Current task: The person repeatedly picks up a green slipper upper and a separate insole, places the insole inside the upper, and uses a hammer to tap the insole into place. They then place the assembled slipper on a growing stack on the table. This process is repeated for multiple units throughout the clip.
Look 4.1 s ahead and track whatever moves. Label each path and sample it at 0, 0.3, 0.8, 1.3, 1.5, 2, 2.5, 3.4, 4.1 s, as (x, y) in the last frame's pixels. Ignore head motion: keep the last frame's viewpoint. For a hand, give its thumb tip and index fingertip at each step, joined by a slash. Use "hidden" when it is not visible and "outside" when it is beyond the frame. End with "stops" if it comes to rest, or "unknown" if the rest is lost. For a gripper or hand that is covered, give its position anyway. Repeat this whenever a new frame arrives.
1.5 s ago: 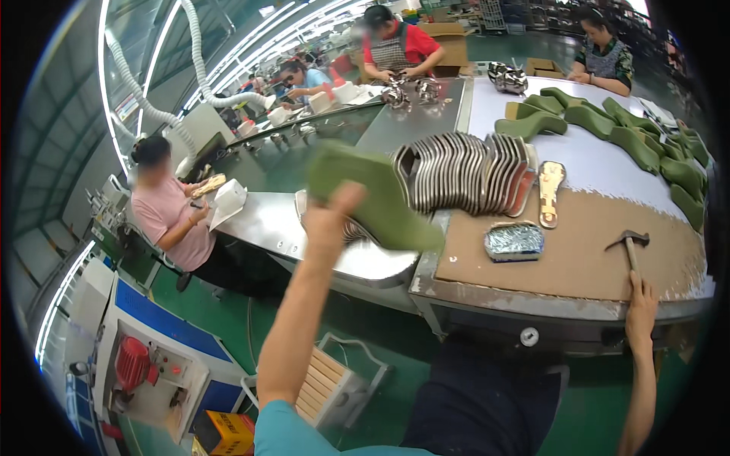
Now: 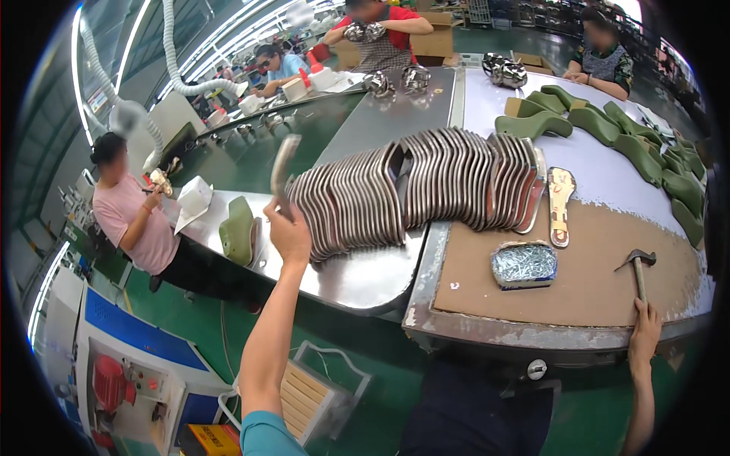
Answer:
hammer with wooden handle: (639, 277) (633, 271) (637, 263) (671, 273) (671, 281) (676, 276) stops
cream and red insole: (282, 177) (309, 175) (315, 139) (540, 186) (613, 233) (537, 169) (537, 169) (538, 124) (557, 143)
green shoe last: (529, 109) (529, 109) (529, 109) (529, 109) (529, 109) (529, 109) (549, 118) (620, 212) (624, 229)
green shoe last: (546, 101) (546, 101) (546, 101) (546, 101) (546, 101) (546, 101) (546, 101) (550, 116) (589, 158)
green shoe last: (560, 93) (560, 93) (560, 93) (560, 93) (560, 93) (560, 93) (558, 103) (607, 188) (607, 188)
green shoe last: hidden hidden (617, 119) (617, 119) (617, 119) (617, 119) (617, 119) (608, 132) (602, 132)
green shoe last: (639, 157) (639, 157) (639, 157) (639, 157) (639, 157) (633, 155) (660, 222) stops
left hand: (301, 205)/(283, 201) (315, 189)/(307, 180) (320, 159)/(316, 162) (563, 205)/(551, 214) (619, 230)/(610, 227) (539, 160)/(533, 147) (546, 149)/(541, 136) (545, 122)/(539, 113) (572, 128)/(566, 136)
right hand: (642, 317)/(641, 302) (631, 316)/(631, 301) (640, 307)/(641, 286) (677, 305)/(680, 291) (675, 312)/(679, 299) (630, 155)/(630, 142) (565, 125)/(569, 118) (620, 139)/(624, 139) (635, 184)/(633, 175)

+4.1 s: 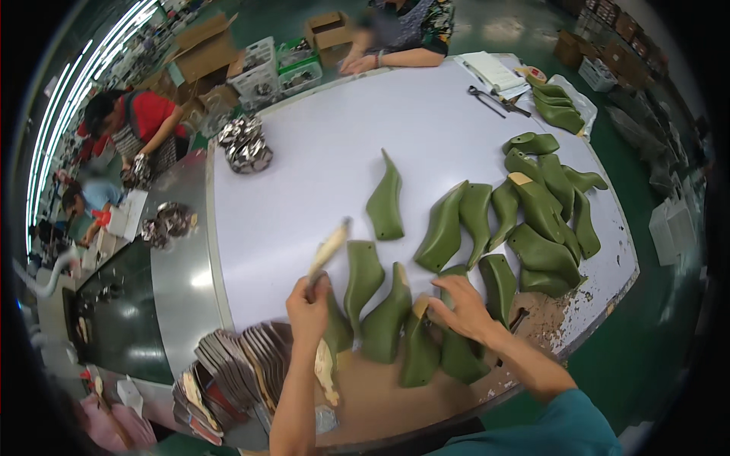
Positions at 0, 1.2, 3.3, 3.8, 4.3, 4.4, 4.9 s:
hammer with wooden handle: (517, 324) (517, 324) (517, 324) (517, 324) (529, 320) (530, 316) (515, 370)
cream and red insole: (326, 255) outside outside outside stops
green shoe last: (420, 348) (441, 371) (333, 434) (327, 435) hidden hidden hidden
left hand: (322, 282)/(322, 281) (338, 444)/(337, 428) (297, 441)/(288, 432) (299, 396)/(295, 390) (304, 396)/(300, 386) (302, 398)/(297, 392) (294, 418)/(294, 415)
right hand: (431, 306)/(433, 283) (438, 385)/(447, 343) (357, 450)/(344, 447) (419, 407)/(430, 396) (506, 333)/(519, 317) (514, 328)/(530, 313) (507, 383)/(516, 371)

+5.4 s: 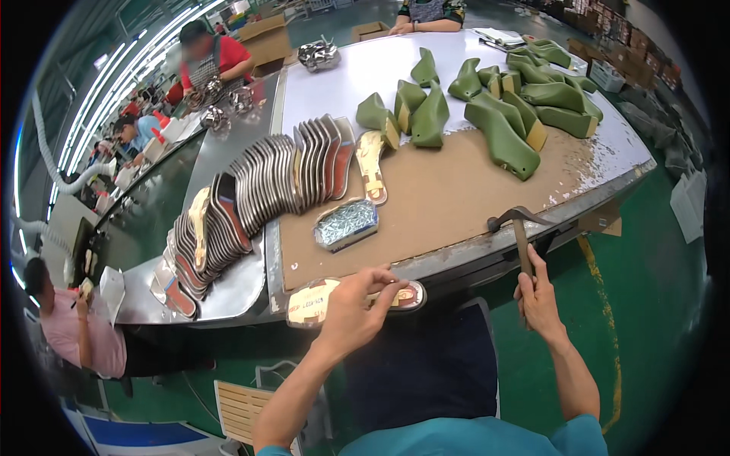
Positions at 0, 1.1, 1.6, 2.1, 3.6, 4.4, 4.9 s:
hammer with wooden handle: (521, 243) (476, 267) (502, 257) (489, 272) (474, 278) (472, 267) (460, 192)
cream and red insole: (354, 301) (350, 298) (375, 295) (383, 299) (360, 311) (358, 313) (342, 311)
left hand: (393, 288)/(392, 280) (398, 291)/(398, 286) (393, 313)/(382, 279) (398, 316)/(385, 280) (397, 319)/(380, 291) (395, 320)/(381, 291) (397, 307)/(377, 266)
right hand: (523, 275)/(527, 249) (498, 321)/(500, 282) (515, 315)/(518, 276) (507, 323)/(506, 285) (480, 327)/(483, 288) (485, 322)/(490, 283) (498, 224)/(484, 201)

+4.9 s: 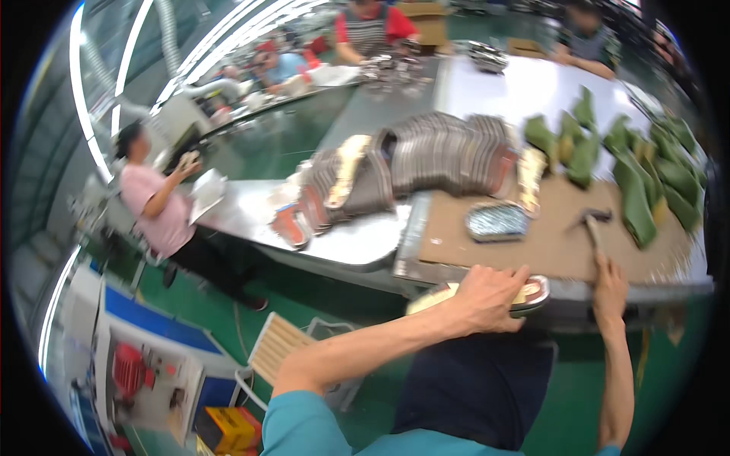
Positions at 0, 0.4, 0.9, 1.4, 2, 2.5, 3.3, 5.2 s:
cream and red insole: (479, 296) (239, 195) (262, 220) (262, 216) hidden hidden hidden hidden
green shoe last: (519, 310) (227, 183) (252, 206) (250, 208) hidden hidden hidden hidden
cream and red insole: (530, 179) (530, 179) (530, 179) (530, 179) (530, 179) (529, 179) (536, 106) (473, 299)
green shoe last: hidden hidden hidden hidden (632, 202) (637, 218) (627, 223) (474, 322)
left hand: (514, 314)/(514, 270) (219, 188)/(207, 196) (258, 220)/(246, 230) (308, 223)/(291, 216) (307, 207)/(294, 197) (528, 190)/(519, 171) (535, 149)/(524, 123) (494, 214)/(496, 207)
right hand: (606, 279)/(604, 252) (611, 277)/(611, 256) (617, 278)/(617, 258) (610, 282)/(610, 260) (632, 239)/(654, 214) (638, 247)/(647, 230) (633, 260)/(618, 253) (524, 330)/(523, 294)

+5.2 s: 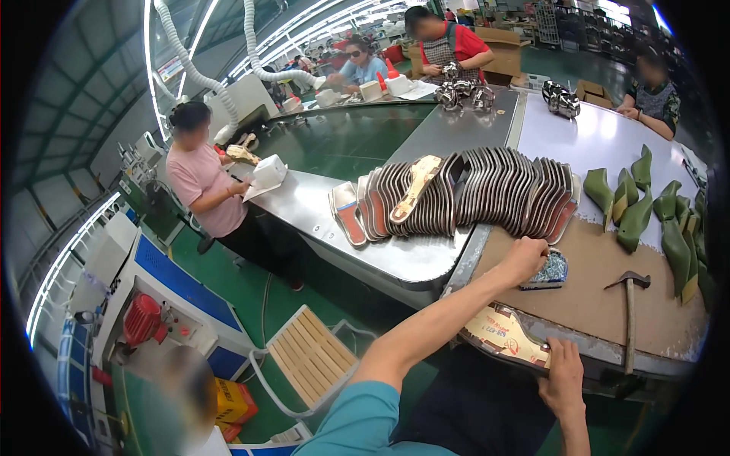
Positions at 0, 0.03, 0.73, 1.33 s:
hammer with wooden handle: (630, 313) (630, 313) (630, 313) (632, 331)
green shoe last: (502, 358) (503, 359) (532, 367) (535, 370)
left hand: (543, 258)/(546, 252) (544, 257)/(547, 251) (552, 343)/(554, 340) (551, 357)/(548, 354)
right hand: (543, 376)/(551, 341) (542, 375)/(552, 341) (574, 356)/(594, 327) (618, 376)/(631, 353)

